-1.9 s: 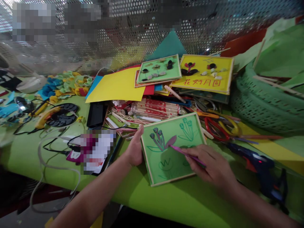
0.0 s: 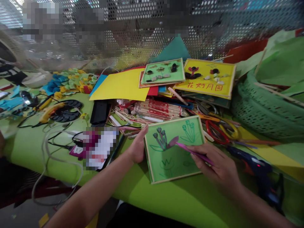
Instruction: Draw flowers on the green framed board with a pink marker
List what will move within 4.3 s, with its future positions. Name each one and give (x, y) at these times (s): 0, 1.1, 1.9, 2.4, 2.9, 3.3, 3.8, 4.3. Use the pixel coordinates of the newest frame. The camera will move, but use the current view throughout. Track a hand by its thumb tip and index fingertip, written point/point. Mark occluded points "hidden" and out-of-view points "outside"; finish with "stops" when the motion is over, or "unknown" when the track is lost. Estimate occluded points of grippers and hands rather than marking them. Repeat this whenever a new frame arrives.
green framed board with flower drawings: (176, 149) (171, 155) (172, 155) (175, 160) stops
pink marker: (194, 153) (182, 132) (175, 137) (175, 140) (174, 140) (174, 140) (174, 141) (174, 143)
left hand: (149, 125)/(163, 130) (148, 120)/(160, 126) (154, 125)/(167, 131) (157, 125)/(168, 137) (156, 126)/(168, 141) (157, 125)/(170, 139) stops
right hand: (193, 155)/(188, 150) (179, 134)/(176, 128) (175, 138)/(169, 136) (173, 140)/(168, 138) (173, 141)/(167, 138) (173, 141)/(168, 139) (173, 141)/(168, 139) (172, 143)/(168, 142)

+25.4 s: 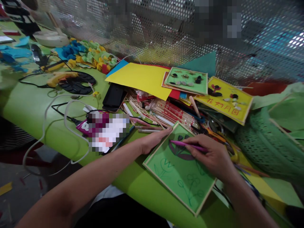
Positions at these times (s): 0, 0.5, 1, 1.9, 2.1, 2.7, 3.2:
green framed board with flower drawings: (182, 167) (182, 166) (182, 166) (181, 151) (180, 147) (181, 148) (183, 144)
pink marker: (189, 146) (191, 148) (193, 149) (214, 136) (212, 133) (215, 134) (202, 155)
left hand: (172, 127)/(179, 143) (171, 128)/(181, 142) (172, 127)/(180, 141) (164, 123)/(172, 132) (164, 121)/(169, 128) (163, 122)/(171, 131) (163, 117)/(174, 129)
right hand: (187, 146)/(183, 143) (188, 147)/(184, 145) (189, 148)/(185, 147) (209, 134)/(207, 130) (209, 131)/(207, 127) (210, 131)/(206, 128) (200, 156)/(198, 150)

